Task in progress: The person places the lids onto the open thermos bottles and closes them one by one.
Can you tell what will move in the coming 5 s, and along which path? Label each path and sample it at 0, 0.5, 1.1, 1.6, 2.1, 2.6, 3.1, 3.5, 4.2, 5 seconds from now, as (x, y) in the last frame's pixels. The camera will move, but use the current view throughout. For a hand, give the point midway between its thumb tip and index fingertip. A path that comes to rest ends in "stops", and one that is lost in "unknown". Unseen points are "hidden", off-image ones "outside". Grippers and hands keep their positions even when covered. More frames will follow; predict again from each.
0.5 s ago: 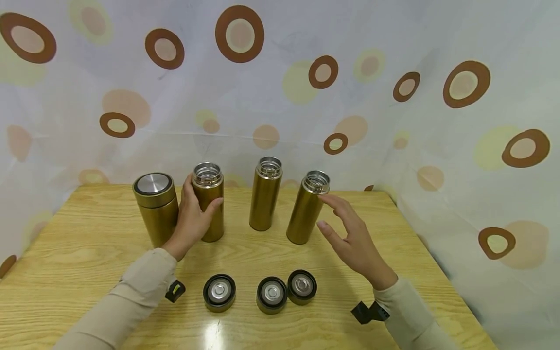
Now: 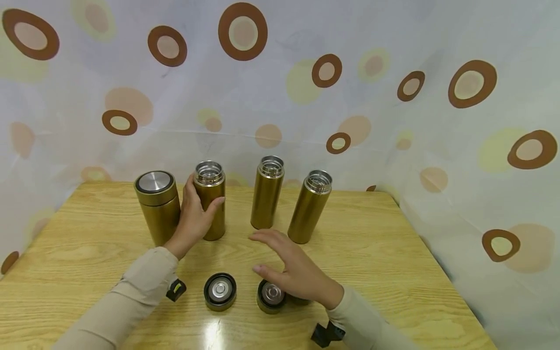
gold thermos lid: (220, 291) (220, 291) (218, 292) (218, 291) (218, 291) (230, 266) (254, 212) (256, 190) (245, 162) (212, 161)
right hand: (259, 248) (228, 277) (225, 286) (228, 287) (227, 289) (235, 264) (258, 210) (262, 184) (252, 155) (214, 158)

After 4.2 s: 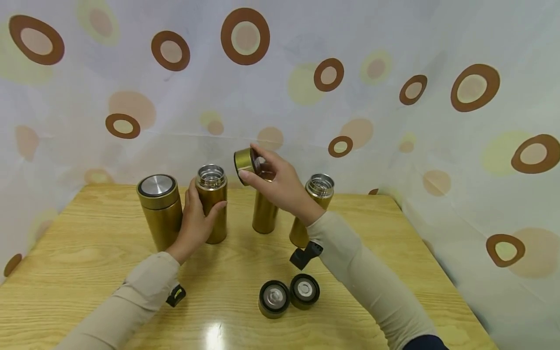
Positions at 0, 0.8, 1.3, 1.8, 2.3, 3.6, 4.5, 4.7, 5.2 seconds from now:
gold thermos lid: (247, 165) (215, 164) (210, 170) stops
right hand: (254, 158) (216, 161) (211, 167) (210, 171) (207, 171) (211, 174) (208, 171) (206, 170) (213, 170)

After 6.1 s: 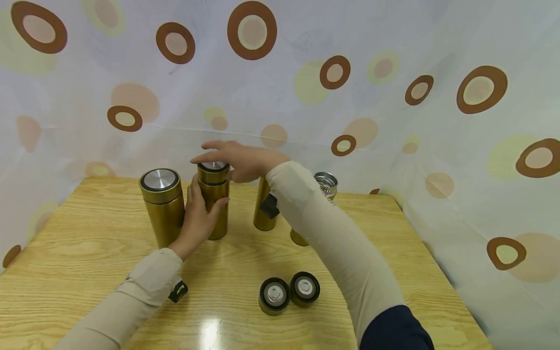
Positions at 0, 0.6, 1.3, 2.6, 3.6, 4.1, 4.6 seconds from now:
right hand: (222, 167) (213, 170) (209, 161) (214, 169) (212, 167) (222, 168) (213, 169)

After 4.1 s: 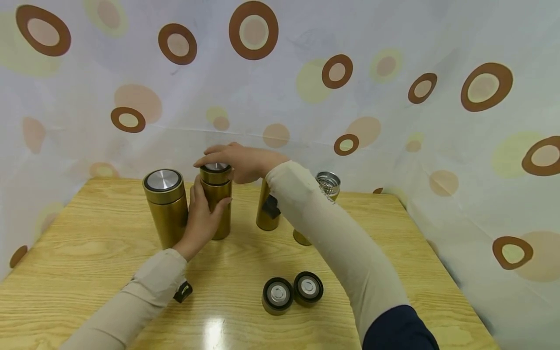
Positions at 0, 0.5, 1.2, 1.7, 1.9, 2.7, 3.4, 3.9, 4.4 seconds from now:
right hand: (224, 168) (216, 170) (217, 169) (213, 164) (209, 169) (218, 173) (216, 170) (217, 167) (210, 172)

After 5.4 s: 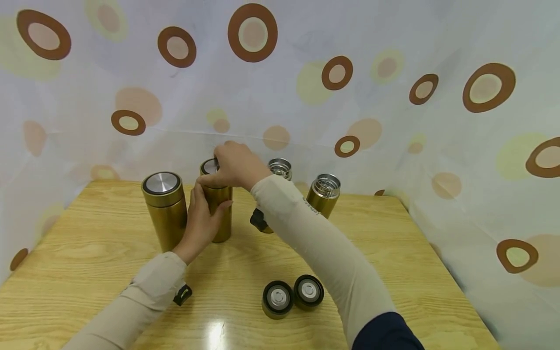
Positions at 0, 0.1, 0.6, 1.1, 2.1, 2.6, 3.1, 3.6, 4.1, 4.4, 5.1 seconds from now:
left hand: (229, 188) (228, 187) (226, 186) (224, 188) (275, 192) (281, 184) stops
right hand: (220, 176) (219, 176) (219, 175) (274, 143) (357, 203) (345, 229) (327, 247) (307, 268) (286, 290) (286, 294) (281, 296)

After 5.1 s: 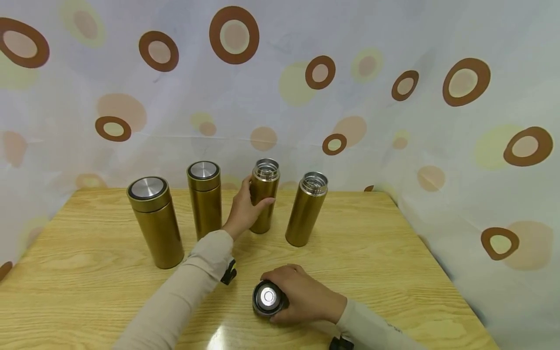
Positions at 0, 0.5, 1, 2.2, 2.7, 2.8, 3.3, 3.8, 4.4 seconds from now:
gold thermos lid: (268, 298) (282, 266) (294, 246) (297, 166) (280, 157) (277, 158) (267, 161) stops
right hand: (272, 295) (282, 263) (299, 241) (301, 158) (280, 154) (277, 155) (266, 158) (264, 163) (264, 162)

